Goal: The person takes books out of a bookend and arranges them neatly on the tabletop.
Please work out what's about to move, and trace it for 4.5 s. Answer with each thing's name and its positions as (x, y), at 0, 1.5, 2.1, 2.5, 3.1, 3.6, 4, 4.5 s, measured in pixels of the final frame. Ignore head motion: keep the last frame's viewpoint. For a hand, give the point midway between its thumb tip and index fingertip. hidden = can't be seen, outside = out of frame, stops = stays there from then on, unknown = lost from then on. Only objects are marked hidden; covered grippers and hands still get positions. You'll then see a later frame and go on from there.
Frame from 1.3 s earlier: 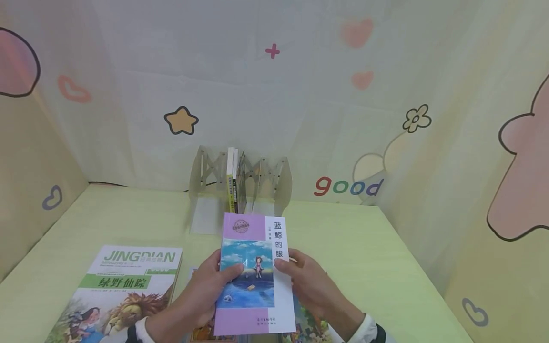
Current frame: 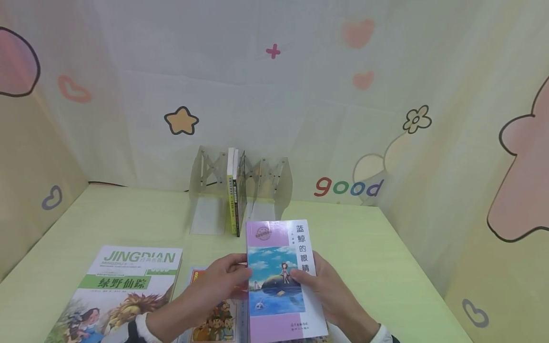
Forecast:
purple and white book with blue whale cover: (283, 279) (335, 286) (331, 292) (322, 299) (312, 304) (310, 309) stops
left hand: (257, 257) (193, 165) (201, 166) stops
right hand: (295, 251) (349, 253) (346, 262) (336, 271) (331, 279) (326, 287) (325, 293) (329, 293)

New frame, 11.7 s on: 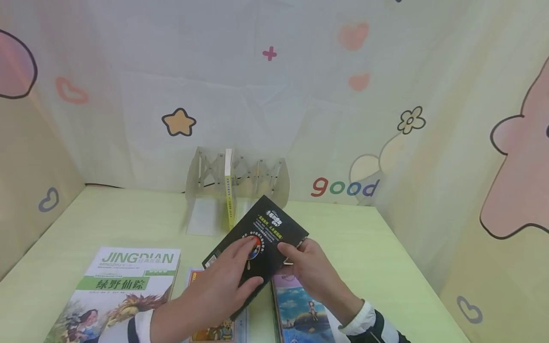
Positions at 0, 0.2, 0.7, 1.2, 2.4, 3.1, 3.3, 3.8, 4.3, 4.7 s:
black Sherlock Holmes book: (256, 252) (250, 252) (239, 253) (231, 252) (215, 266) (188, 264) (184, 266) (206, 277) (231, 291) (225, 298)
left hand: (265, 253) (266, 256) (258, 258) (247, 255) (214, 230) (176, 231) (172, 233) (197, 243) (220, 257) (219, 267)
right hand: (278, 231) (272, 233) (254, 237) (243, 238) (261, 216) (292, 179) stops

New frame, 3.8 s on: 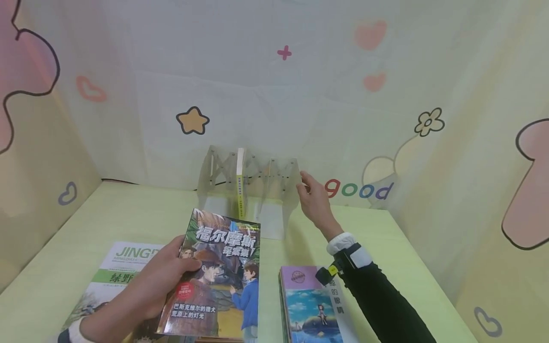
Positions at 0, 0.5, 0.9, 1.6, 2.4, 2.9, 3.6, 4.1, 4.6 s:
black Sherlock Holmes book: (217, 276) (241, 291) (235, 298) (233, 307) (233, 310) (229, 313) (225, 314) stops
left hand: (209, 242) (231, 257) (230, 266) (224, 272) (220, 296) (223, 308) (219, 306) (215, 316) (234, 238)

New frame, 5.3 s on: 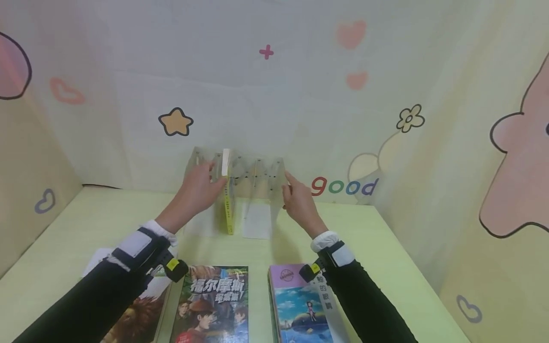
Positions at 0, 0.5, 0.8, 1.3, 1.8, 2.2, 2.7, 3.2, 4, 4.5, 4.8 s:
yellow and white book: (227, 193) (228, 193) (228, 193) (229, 193) (233, 189) (246, 195) (233, 199) (215, 209) (195, 217) (207, 238) (224, 249)
left hand: (228, 170) (234, 167) (237, 168) (237, 171) (242, 180) (249, 194) (232, 190) (207, 191) (177, 190) (191, 201) (206, 207)
right hand: (287, 177) (287, 177) (287, 178) (287, 177) (287, 177) (288, 177) (287, 177) (287, 177) (295, 186) (290, 202) (277, 215)

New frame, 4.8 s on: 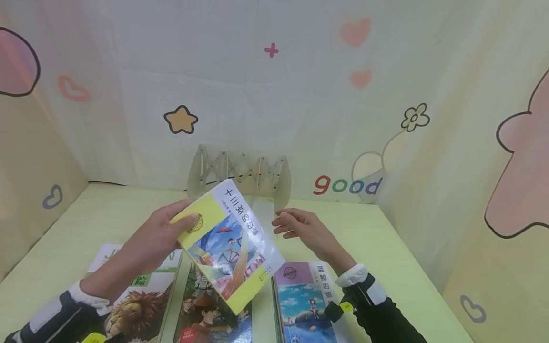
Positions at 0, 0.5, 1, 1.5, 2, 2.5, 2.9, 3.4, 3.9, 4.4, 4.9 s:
yellow and white book: (228, 246) (246, 257) (257, 262) (258, 269) (263, 271) (289, 261) (322, 251) (356, 246) (376, 248) (374, 252) (358, 262)
left hand: (210, 204) (230, 212) (239, 216) (240, 221) (240, 222) (216, 208) (200, 191) (195, 170) (202, 163) stops
right hand: (281, 213) (269, 228) (265, 241) (265, 244) (273, 244) (300, 234) (333, 223) (370, 220) (391, 223) (388, 227) (374, 234)

